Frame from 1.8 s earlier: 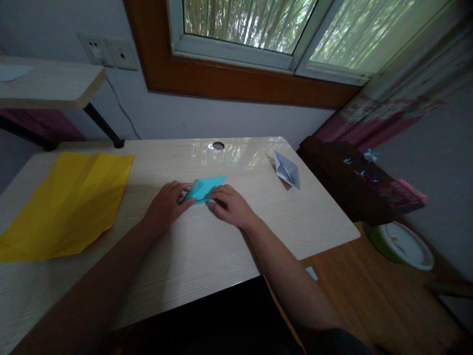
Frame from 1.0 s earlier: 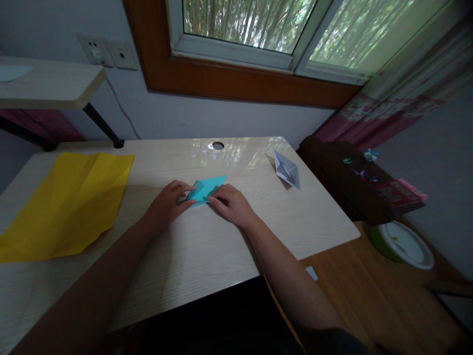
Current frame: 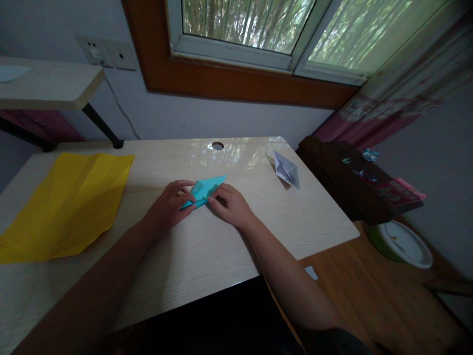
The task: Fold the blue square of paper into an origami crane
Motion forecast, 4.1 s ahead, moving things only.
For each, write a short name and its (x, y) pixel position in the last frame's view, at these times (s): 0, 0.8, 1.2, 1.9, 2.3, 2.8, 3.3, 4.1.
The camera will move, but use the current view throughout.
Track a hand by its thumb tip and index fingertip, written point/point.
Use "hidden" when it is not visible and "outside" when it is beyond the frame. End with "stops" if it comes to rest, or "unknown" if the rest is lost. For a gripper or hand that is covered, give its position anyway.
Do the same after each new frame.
blue origami paper: (203, 192) (204, 191) (204, 190) (206, 187) (204, 190) (201, 193) (200, 206) (205, 205)
left hand: (193, 206)/(195, 203) (196, 204)/(200, 196) (194, 200)/(196, 189) (192, 197)/(194, 190) (190, 201)/(191, 199) (190, 198)/(183, 180) (187, 204)/(196, 195) (191, 199)/(198, 191)
right hand: (209, 200)/(211, 203) (208, 203)/(206, 204) (212, 196)/(210, 198) (215, 193)/(213, 194) (219, 189)/(218, 191) (221, 189)/(220, 191) (212, 200)/(211, 199) (211, 197)/(210, 193)

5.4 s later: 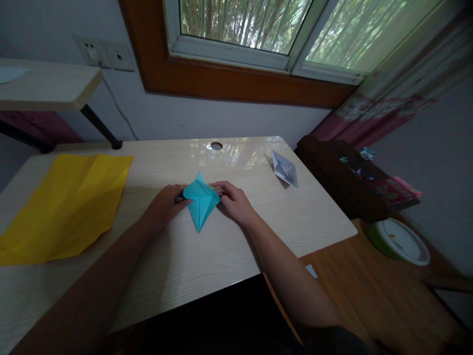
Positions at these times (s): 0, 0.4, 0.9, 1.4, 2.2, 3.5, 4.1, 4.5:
blue origami paper: (200, 200) (199, 201) (198, 199) (199, 204) (201, 203) (201, 205) (202, 208) (202, 212)
left hand: (192, 201)/(192, 195) (192, 201)/(189, 198) (191, 202)/(190, 194) (194, 206)/(191, 201) (189, 204)/(189, 199) (193, 203)/(187, 204) (196, 203)/(187, 208) (196, 207)/(186, 210)
right hand: (222, 196)/(212, 187) (217, 199)/(209, 188) (211, 202)/(207, 193) (206, 205)/(204, 197) (210, 198)/(211, 194) (211, 199)/(212, 199) (208, 198)/(210, 201) (205, 204)/(211, 204)

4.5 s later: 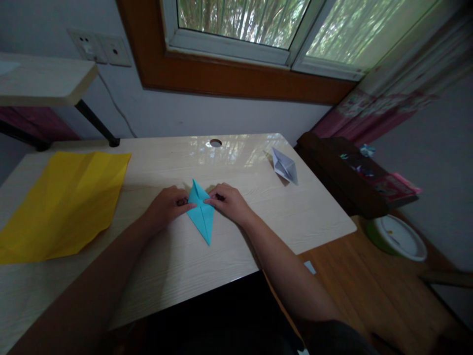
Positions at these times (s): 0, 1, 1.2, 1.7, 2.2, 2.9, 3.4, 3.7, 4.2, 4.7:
blue origami paper: (201, 209) (199, 206) (198, 205) (197, 201) (193, 197) (192, 196) (189, 202) (187, 204) stops
left hand: (195, 204)/(185, 208) (196, 207)/(191, 202) (195, 206)/(189, 202) (193, 200)/(185, 202) (188, 196)/(180, 200) (184, 190)/(180, 189) (183, 186)/(180, 184) (183, 188)/(182, 189) (176, 181)/(180, 182) (175, 180)/(179, 178)
right hand: (204, 201)/(210, 201) (200, 215)/(201, 193) (198, 216)/(200, 184) (198, 220)/(202, 176) (198, 224)/(202, 176) (200, 227)/(197, 193) (201, 232)/(193, 205) (201, 235)/(192, 208) stops

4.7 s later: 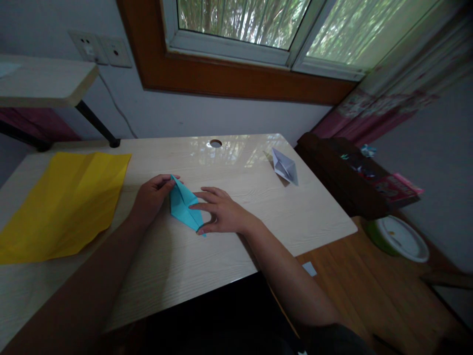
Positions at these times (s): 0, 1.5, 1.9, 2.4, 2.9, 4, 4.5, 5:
blue origami paper: (186, 205) (187, 205) (190, 203) (196, 197) (198, 198) (202, 197) stops
left hand: (175, 180)/(178, 179) (174, 187)/(181, 180) (183, 193)/(188, 187) (192, 209)/(195, 191) (191, 207)/(197, 193) (189, 207)/(197, 203) (189, 208)/(197, 206) (187, 210)/(198, 208)
right hand: (200, 236)/(190, 209) (197, 228)/(189, 205) (198, 225)/(191, 198) (214, 200)/(205, 189) (206, 202)/(204, 197) (209, 199)/(205, 196) (205, 204)/(207, 198) (206, 205)/(209, 201)

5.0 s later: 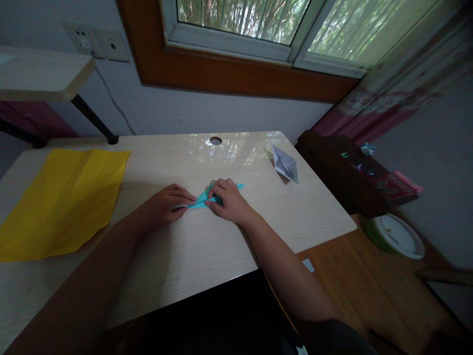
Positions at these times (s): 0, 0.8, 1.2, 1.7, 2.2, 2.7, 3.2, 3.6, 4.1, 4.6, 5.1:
left hand: (187, 208)/(198, 205) (182, 205)/(198, 204) (189, 210)/(204, 205) (186, 202)/(197, 202) (179, 191)/(185, 187) (193, 200)/(190, 198) (192, 198)/(191, 191) (191, 193)/(189, 182) (194, 202)/(193, 179) (193, 196)/(191, 197) (194, 192)/(189, 174)
right hand: (206, 203)/(209, 199) (207, 201)/(209, 199) (209, 199)/(207, 194) (212, 194)/(209, 193) (208, 202)/(206, 193) (210, 197)/(210, 182) (212, 192)/(215, 192) (213, 191)/(212, 192) (213, 192)/(210, 195) (210, 192)/(213, 192) (208, 193)/(213, 186)

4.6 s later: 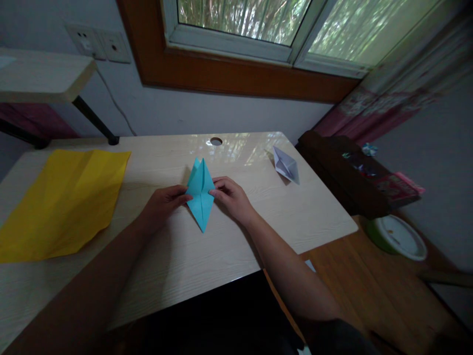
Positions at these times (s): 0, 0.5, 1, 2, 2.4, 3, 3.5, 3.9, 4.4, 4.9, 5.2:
blue origami paper: (200, 193) (200, 194) (195, 203) (196, 211) (197, 209) (200, 208) (198, 203) stops
left hand: (193, 196)/(192, 198) (194, 193)/(190, 175) (194, 196)/(197, 195) (195, 192)/(185, 205) (188, 185)/(183, 201) (187, 193)/(188, 193) (188, 187)/(190, 185) (188, 190)/(188, 189) (182, 192)/(189, 185) (185, 188)/(190, 182) (186, 187)/(189, 183)
right hand: (210, 192)/(214, 193) (208, 194)/(214, 186) (204, 201)/(205, 191) (196, 214)/(201, 203) (197, 214)/(201, 205) (200, 211)/(200, 204) (202, 207)/(199, 191) stops

